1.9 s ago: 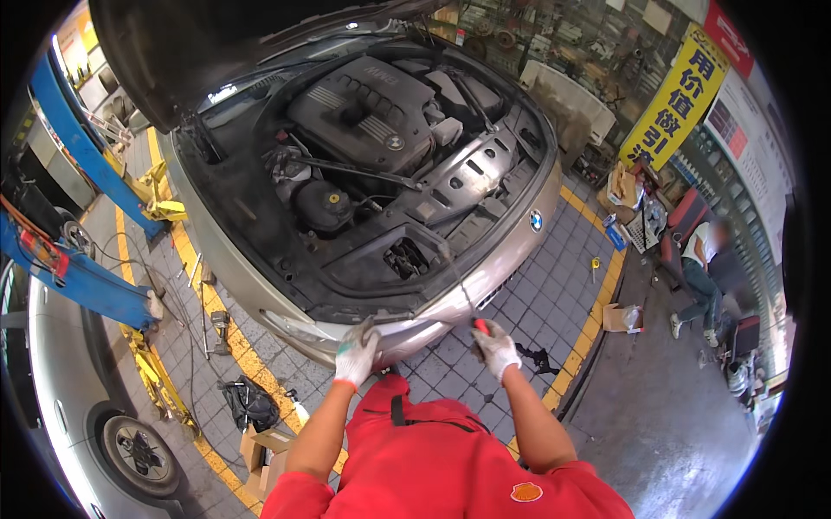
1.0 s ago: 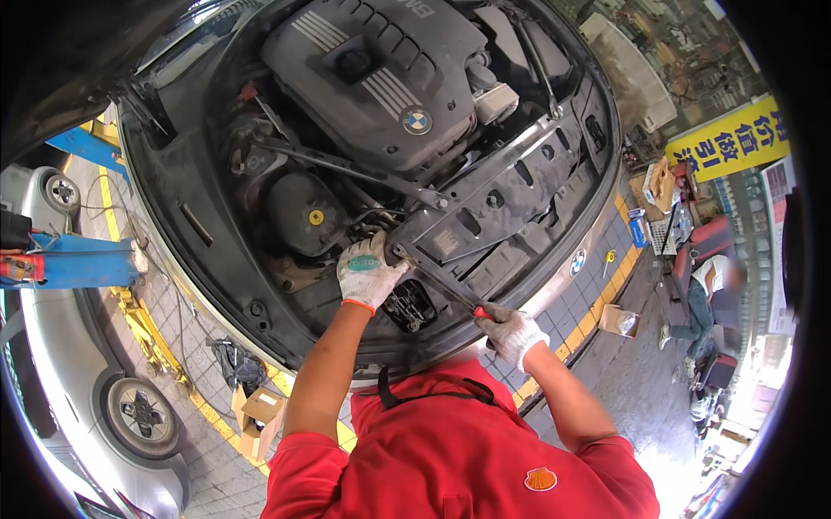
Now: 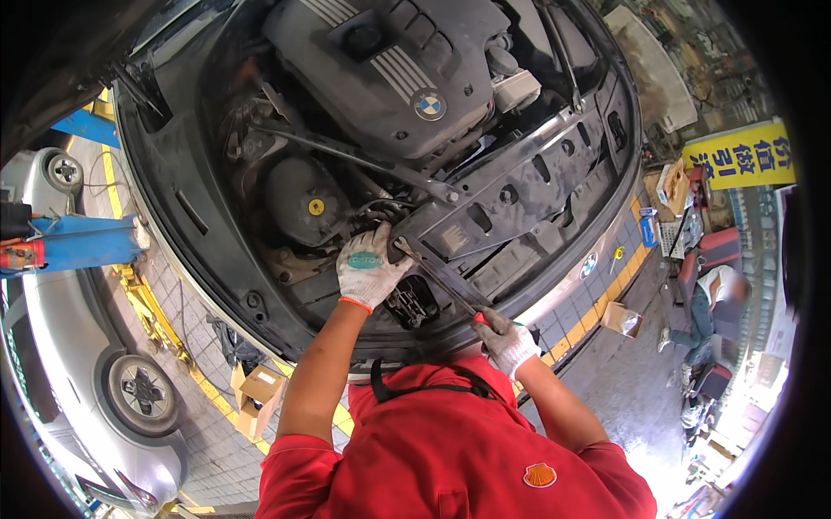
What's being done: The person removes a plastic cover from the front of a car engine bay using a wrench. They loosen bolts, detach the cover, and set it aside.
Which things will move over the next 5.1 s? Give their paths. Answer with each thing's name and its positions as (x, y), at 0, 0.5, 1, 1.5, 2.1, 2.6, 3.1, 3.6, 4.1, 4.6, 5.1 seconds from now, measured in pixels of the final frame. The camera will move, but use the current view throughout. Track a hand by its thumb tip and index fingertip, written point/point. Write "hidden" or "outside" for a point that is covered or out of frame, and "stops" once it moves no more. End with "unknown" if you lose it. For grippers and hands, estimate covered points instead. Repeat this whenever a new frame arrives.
red-handled metal clip pry tool: (448, 289) (438, 286) (447, 286) (451, 284) (437, 279) (434, 277) (429, 277) (427, 278) (462, 288) (434, 261) (424, 234)
left hand: (412, 258)/(383, 224) (407, 259)/(381, 225) (412, 253)/(380, 222) (412, 255)/(379, 220) (409, 255)/(378, 221) (406, 252)/(398, 223) (392, 236)/(392, 224) (390, 237)/(393, 230) (364, 246)/(366, 242) (299, 310)/(297, 300) (318, 338)/(316, 326)
right hand: (474, 326)/(478, 315) (462, 327)/(465, 309) (474, 322)/(476, 310) (483, 318)/(485, 304) (460, 310)/(470, 309) (454, 306)/(465, 303) (444, 309)/(457, 309) (442, 307)/(456, 307) (464, 323)/(472, 334) (450, 309)/(461, 294) (431, 275)/(444, 276)

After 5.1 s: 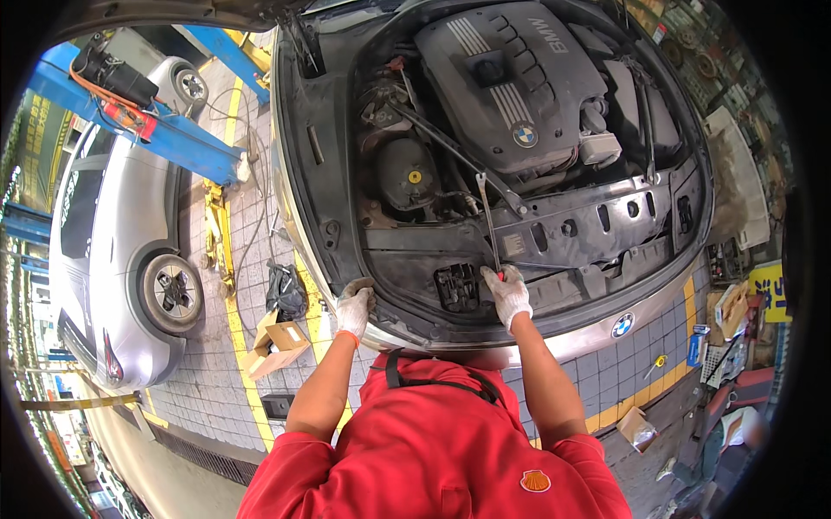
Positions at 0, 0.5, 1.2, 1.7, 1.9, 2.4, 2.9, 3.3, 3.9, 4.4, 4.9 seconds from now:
red-handled metal clip pry tool: (492, 235) (504, 239) (517, 259) (516, 259) (518, 258) (479, 278) (481, 274) (484, 269) (408, 310) (378, 310) (378, 320)
left hand: (368, 289)/(371, 280) (355, 284)/(358, 280) (436, 311)/(446, 304) (436, 312)/(433, 313) (438, 310)/(431, 313) (438, 326)/(434, 325) (430, 327)/(432, 321) (440, 316)/(447, 311) (383, 307)/(398, 306) (363, 269)/(368, 283) (353, 288)/(359, 298)
right hand: (485, 269)/(495, 279) (495, 273)/(498, 276) (511, 288)/(514, 295) (506, 289)/(507, 291) (506, 287)/(510, 295) (493, 308)/(500, 305) (493, 308)/(501, 305) (497, 305)/(507, 302) (414, 343)/(429, 347) (374, 349)/(393, 347) (381, 356)/(395, 354)

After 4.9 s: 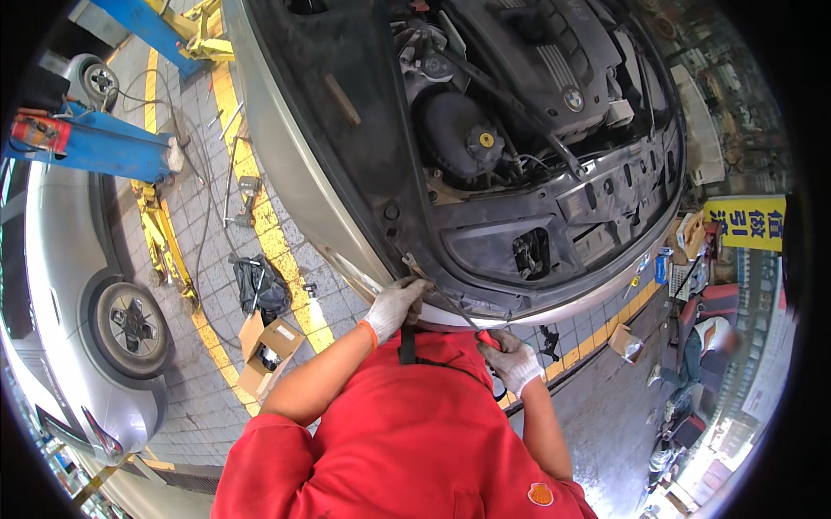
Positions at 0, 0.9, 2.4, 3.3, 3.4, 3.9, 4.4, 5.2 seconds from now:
red-handled metal clip pry tool: (456, 309) (443, 299) (358, 186) (360, 198) (357, 191) (352, 128) (341, 113) (342, 120)
left hand: (425, 281)/(431, 291) (407, 269)/(395, 260) (301, 145)/(311, 136) (332, 140)/(330, 129) (334, 132)/(330, 123) (282, 68)/(293, 65) (329, 71)/(334, 73) (328, 73)/(335, 72)
right hand: (481, 347)/(483, 339) (476, 323)/(477, 308) (401, 252)/(396, 239) (378, 247)/(386, 225) (381, 248)/(388, 223) (370, 183)/(371, 168) (347, 168)/(354, 156) (344, 162)/(356, 158)

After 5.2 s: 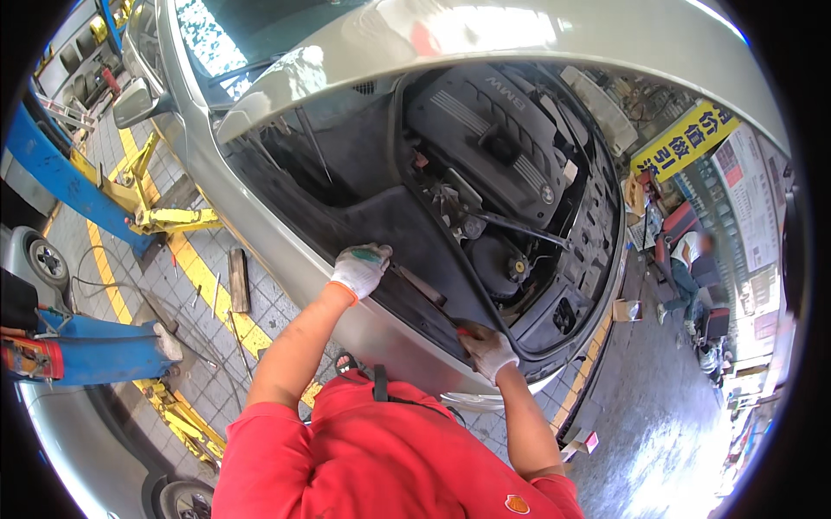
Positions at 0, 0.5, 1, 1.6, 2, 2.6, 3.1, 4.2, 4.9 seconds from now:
red-handled metal clip pry tool: (432, 304) (425, 302) (426, 300) (445, 302) (430, 299) (430, 293) (386, 272) (372, 275) (378, 272)
left hand: (386, 260)/(385, 255) (384, 260)/(382, 254) (382, 261)/(383, 252) (378, 262)/(380, 254) (379, 264)/(380, 255) (354, 242)/(352, 236) (280, 255)/(284, 249) (316, 236)/(318, 234) (326, 248)/(325, 242)
right hand: (461, 337)/(458, 328) (457, 345)/(449, 332) (461, 344)/(452, 330) (474, 337)/(468, 324) (462, 332)/(455, 324) (466, 332)/(458, 318) (427, 298)/(420, 283) (413, 301)/(408, 291) (430, 303)/(419, 290)

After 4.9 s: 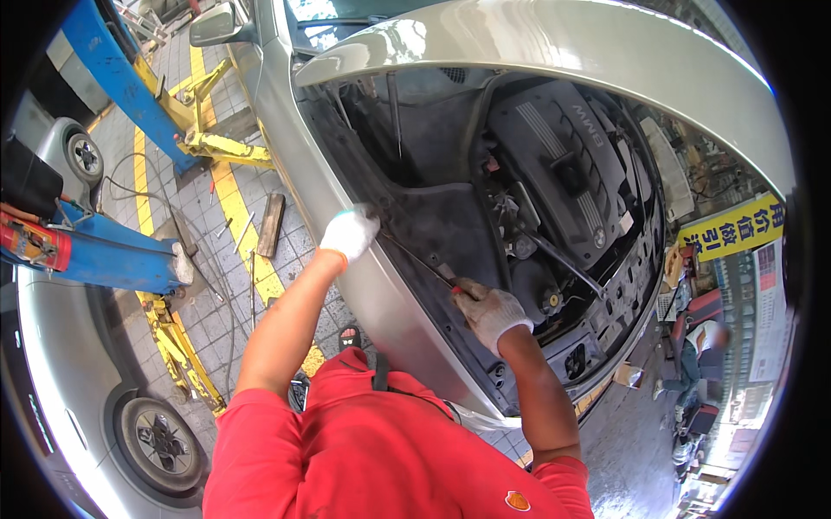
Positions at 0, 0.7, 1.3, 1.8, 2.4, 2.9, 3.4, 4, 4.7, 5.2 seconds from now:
red-handled metal clip pry tool: (423, 263) (417, 278) (431, 268) (429, 273) (435, 268) (432, 262) (444, 270) (442, 282) (430, 263) (431, 260)
left hand: (377, 223)/(378, 216) (403, 248)/(410, 255) (416, 244)/(425, 252) (418, 256)/(418, 259) (413, 243)/(424, 248) (420, 243)/(427, 245) (401, 231)/(394, 232) (376, 218)/(375, 211) (329, 260)/(336, 255) (368, 210)/(372, 204)
right hand: (464, 311)/(457, 294) (435, 312)/(442, 296) (462, 317)/(455, 302) (450, 307)/(453, 295) (467, 307)/(460, 296) (462, 304)/(455, 291) (471, 313)/(469, 303) (465, 333)/(462, 319) (469, 301)/(461, 289) (473, 298)/(463, 286)

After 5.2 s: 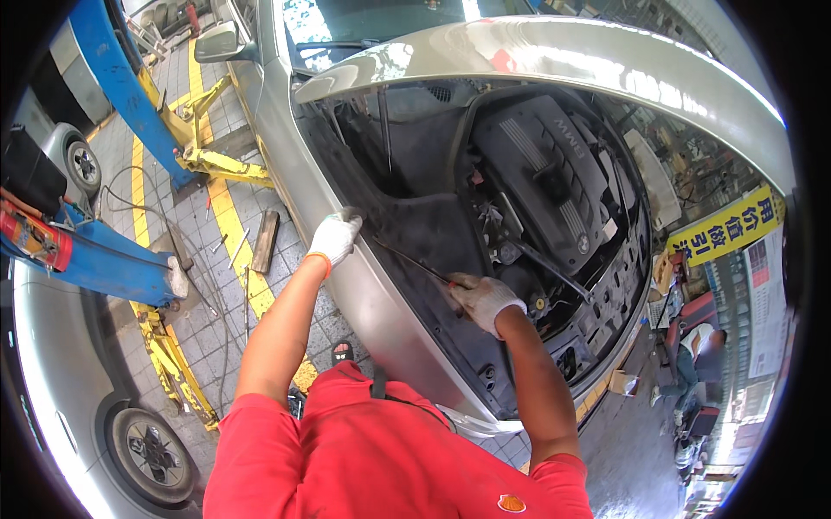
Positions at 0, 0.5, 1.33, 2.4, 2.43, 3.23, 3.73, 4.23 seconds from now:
left hand: (358, 218)/(362, 214) (363, 234)/(366, 224) (360, 213)/(360, 213) (362, 236)/(366, 236) (373, 243)/(376, 244) (409, 245)/(412, 254) (408, 238)/(411, 250) (405, 234)/(411, 243)
right hand: (458, 298)/(449, 288) (457, 285)/(452, 279) (457, 304)/(454, 292) (447, 306)/(440, 295) (446, 304)/(439, 294) (433, 293)/(437, 281) (433, 296)/(435, 284) (446, 291)/(439, 278)

